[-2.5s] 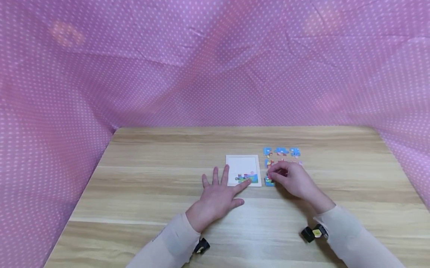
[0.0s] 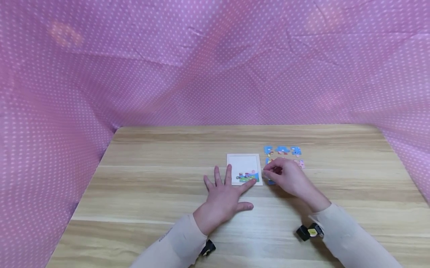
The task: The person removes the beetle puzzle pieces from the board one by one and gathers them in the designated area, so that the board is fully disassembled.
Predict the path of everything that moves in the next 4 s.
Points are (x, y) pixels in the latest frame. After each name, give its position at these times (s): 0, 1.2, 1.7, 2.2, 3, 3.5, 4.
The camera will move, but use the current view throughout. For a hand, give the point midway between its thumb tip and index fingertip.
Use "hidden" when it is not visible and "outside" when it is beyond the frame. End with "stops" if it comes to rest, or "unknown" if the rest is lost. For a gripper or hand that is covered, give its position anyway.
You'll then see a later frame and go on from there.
right hand: (261, 172) (239, 170) (237, 173) (237, 174) (237, 175) (238, 171) (238, 170)

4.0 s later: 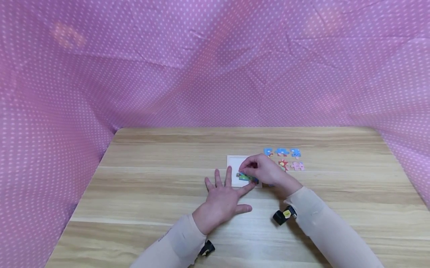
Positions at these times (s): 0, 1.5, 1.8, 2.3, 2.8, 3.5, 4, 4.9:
green edge puzzle piece: (243, 176) (265, 177) (269, 177) (273, 178) (280, 179) (283, 180) stops
right hand: (238, 171) (260, 171) (264, 171) (269, 172) (276, 174) (278, 176) stops

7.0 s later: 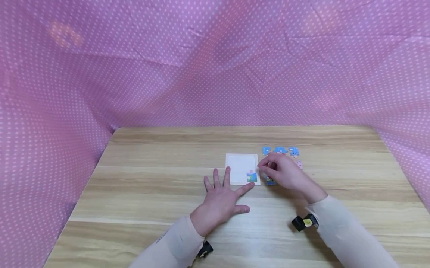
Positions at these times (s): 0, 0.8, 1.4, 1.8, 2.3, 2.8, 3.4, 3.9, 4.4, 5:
blue and green corner puzzle piece: (252, 176) (251, 175) (251, 175) (251, 175) (252, 175) (251, 174) (252, 173) (260, 171) (268, 170) (281, 171)
right hand: (256, 168) (246, 169) (247, 170) (247, 170) (247, 169) (248, 169) (249, 168) (257, 166) (266, 166) (279, 166)

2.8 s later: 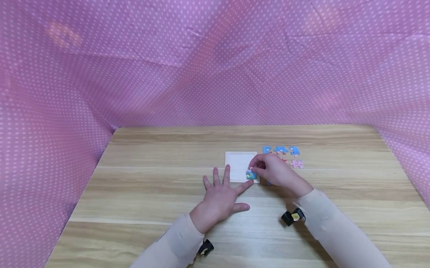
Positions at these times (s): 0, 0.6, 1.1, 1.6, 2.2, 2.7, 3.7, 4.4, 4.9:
blue and green corner puzzle piece: (251, 173) (252, 173) (260, 171) (268, 169) (281, 171) (288, 173) (301, 176) stops
right hand: (248, 169) (249, 168) (257, 166) (266, 165) (279, 166) (285, 167) (297, 170) stops

